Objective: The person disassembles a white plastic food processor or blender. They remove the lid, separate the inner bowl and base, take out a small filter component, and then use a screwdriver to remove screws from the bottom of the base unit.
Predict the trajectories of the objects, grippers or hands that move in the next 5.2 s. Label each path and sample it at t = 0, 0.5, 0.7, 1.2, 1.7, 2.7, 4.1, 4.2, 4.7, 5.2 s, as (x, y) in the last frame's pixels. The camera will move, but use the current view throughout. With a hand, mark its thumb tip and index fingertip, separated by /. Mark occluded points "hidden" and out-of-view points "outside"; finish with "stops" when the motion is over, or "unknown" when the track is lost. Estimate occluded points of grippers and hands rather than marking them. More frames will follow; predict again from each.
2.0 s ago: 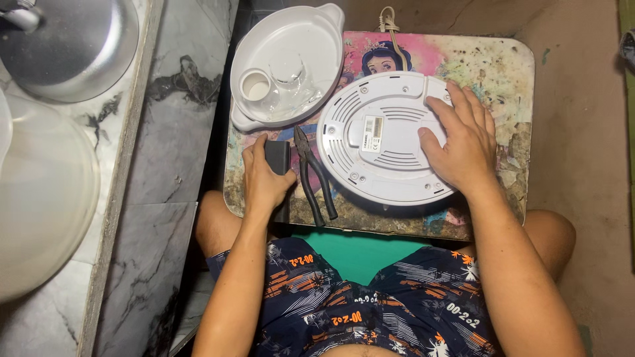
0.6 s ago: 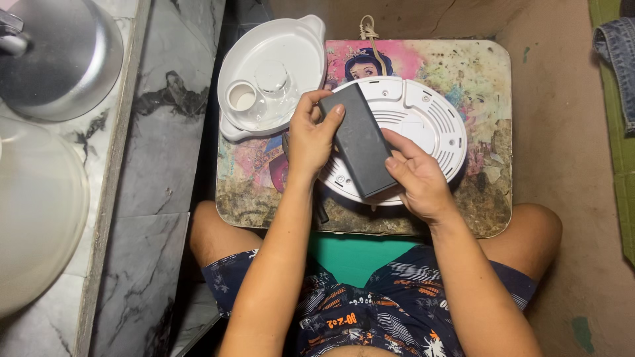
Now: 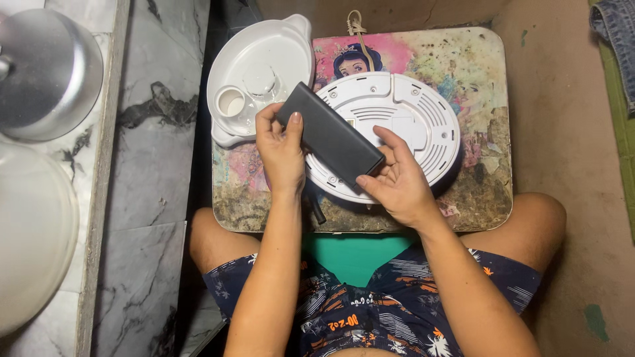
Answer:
dark gray screwdriver case sleeve: (329, 137) (332, 137) (331, 136) (290, 118) (266, 110) (189, 160) (250, 173) stops
black screwdriver bit tray: hidden hidden hidden (345, 161) (333, 152) (349, 131) (343, 137) (339, 141) (337, 160) (341, 162)
gray precision screwdriver: hidden hidden hidden hidden hidden (356, 115) (351, 120) (346, 124) (341, 140) (337, 144)
left hand: (298, 115)/(283, 103) (297, 113)/(283, 102) (294, 108)/(286, 101) (256, 92)/(240, 83) (243, 100)/(221, 88) (228, 168)/(219, 161) (272, 160)/(271, 145) (274, 142)/(273, 122) (292, 128)/(300, 117) (298, 153)/(302, 144)
right hand: (362, 180)/(375, 129) (361, 178)/(354, 146) (361, 178)/(357, 145) (370, 178)/(361, 149) (376, 171)/(367, 145) (392, 157)/(381, 134) (385, 163)/(374, 140) (383, 166)/(374, 140) (387, 168)/(371, 145) (395, 146)/(388, 128)

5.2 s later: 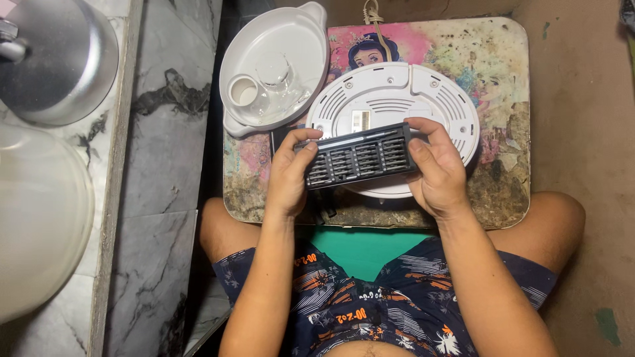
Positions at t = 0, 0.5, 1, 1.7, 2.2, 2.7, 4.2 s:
black screwdriver bit tray: (357, 157) (360, 148) (361, 147) (360, 144) (360, 144) (358, 147) (331, 154)
left hand: (313, 146)/(317, 137) (319, 148)/(321, 143) (324, 150)/(326, 144) (327, 152)/(328, 144) (327, 151)/(327, 144) (327, 151)/(329, 144) (295, 171)/(298, 158)
right hand: (415, 142)/(408, 123) (424, 125)/(427, 107) (413, 131)/(417, 109) (394, 131)/(397, 104) (397, 122)/(396, 108) (391, 116)/(397, 111) (386, 106)/(385, 104)

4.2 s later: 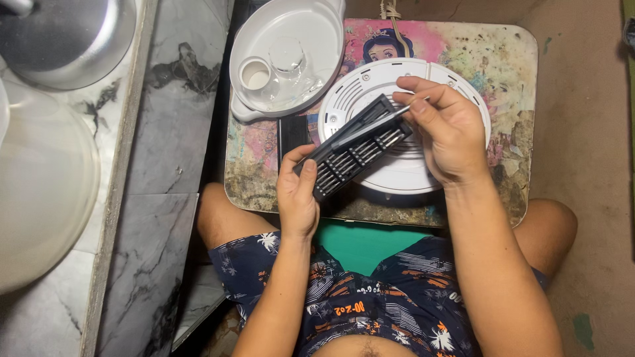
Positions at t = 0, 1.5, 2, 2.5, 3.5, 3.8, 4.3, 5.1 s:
black screwdriver bit tray: (353, 148) (292, 155) (272, 161) (274, 164) (275, 169) stops
gray precision screwdriver: (372, 126) (374, 121) (378, 125) (402, 131) (398, 134) (422, 127) (491, 139) (479, 145)
left hand: (310, 162)/(313, 149) (310, 186)/(264, 161) (289, 187)/(249, 172) (293, 181)/(249, 162) (396, 122)/(392, 103) (428, 141)/(428, 106) (350, 144)/(329, 107) (350, 128)/(350, 106)
right hand: (414, 104)/(412, 102) (409, 91)/(404, 96) (412, 91)/(409, 95) (436, 94)/(432, 98) (417, 153)/(413, 146) (418, 154)/(413, 147) (485, 139)/(479, 134) (472, 142)/(468, 140)

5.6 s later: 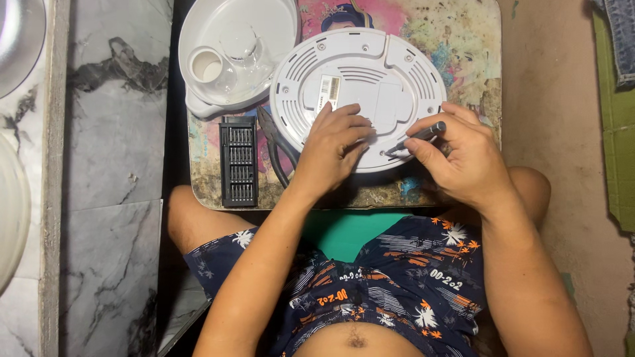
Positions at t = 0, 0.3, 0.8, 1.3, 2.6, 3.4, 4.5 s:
gray precision screwdriver: (417, 139) (409, 139) (405, 138) (403, 138) (403, 148) (404, 145) (398, 148)
left hand: (366, 149)/(372, 136) (365, 151)/(369, 139) (366, 153)/(371, 140) (377, 158)/(384, 140) (370, 177)/(366, 141) stops
right hand: (409, 142)/(413, 138) (399, 144)/(403, 137) (395, 144)/(402, 135) (394, 147)/(399, 135) (393, 150)/(418, 145) (391, 143)/(424, 139) (386, 143)/(426, 136)

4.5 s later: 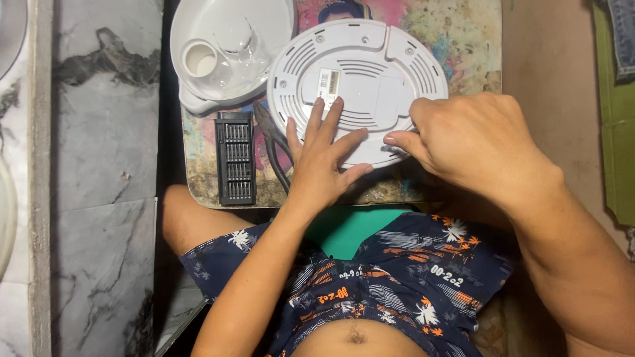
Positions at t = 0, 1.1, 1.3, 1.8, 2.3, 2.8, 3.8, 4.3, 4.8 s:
gray precision screwdriver: (407, 143) (401, 146) (400, 144) (395, 149) (402, 134) (418, 134) (419, 133) (409, 135) (420, 135)
left hand: (372, 173)/(367, 136) (371, 175)/(366, 137) (372, 175)/(367, 138) (373, 175)/(368, 136) (390, 156)/(402, 135) (394, 153)/(399, 136) (397, 154)/(402, 140) stops
right hand: (395, 137)/(436, 131) (387, 146)/(430, 136) (393, 142)/(427, 136) (387, 151)/(410, 145) (392, 138)/(408, 129) (391, 133)/(425, 132) (391, 138)/(431, 134) (391, 138)/(427, 138) (395, 147)/(438, 124)

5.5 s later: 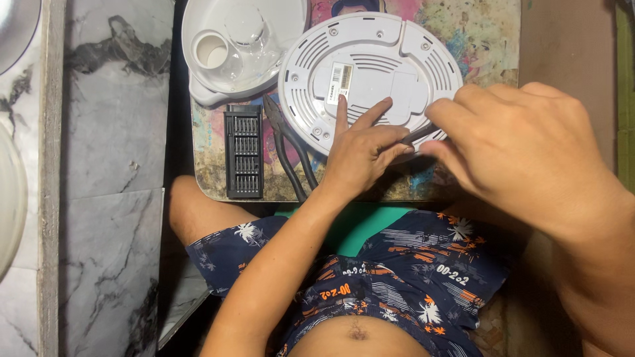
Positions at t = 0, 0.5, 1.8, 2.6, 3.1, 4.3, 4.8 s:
gray precision screwdriver: (429, 140) (418, 130) (431, 129) (423, 128) (423, 133) (421, 139) (416, 142)
left hand: (409, 152)/(408, 138) (414, 149)/(416, 118) (417, 145)/(424, 128) (405, 147)/(413, 129) (400, 145)/(410, 124) (384, 149)/(389, 128) (383, 152)/(389, 135)
right hand: (426, 149)/(452, 126) (419, 136)/(443, 128) (420, 141)/(466, 121) (412, 134)/(420, 125) (406, 140)/(414, 130) (412, 138)/(440, 134) (412, 151)/(438, 135)

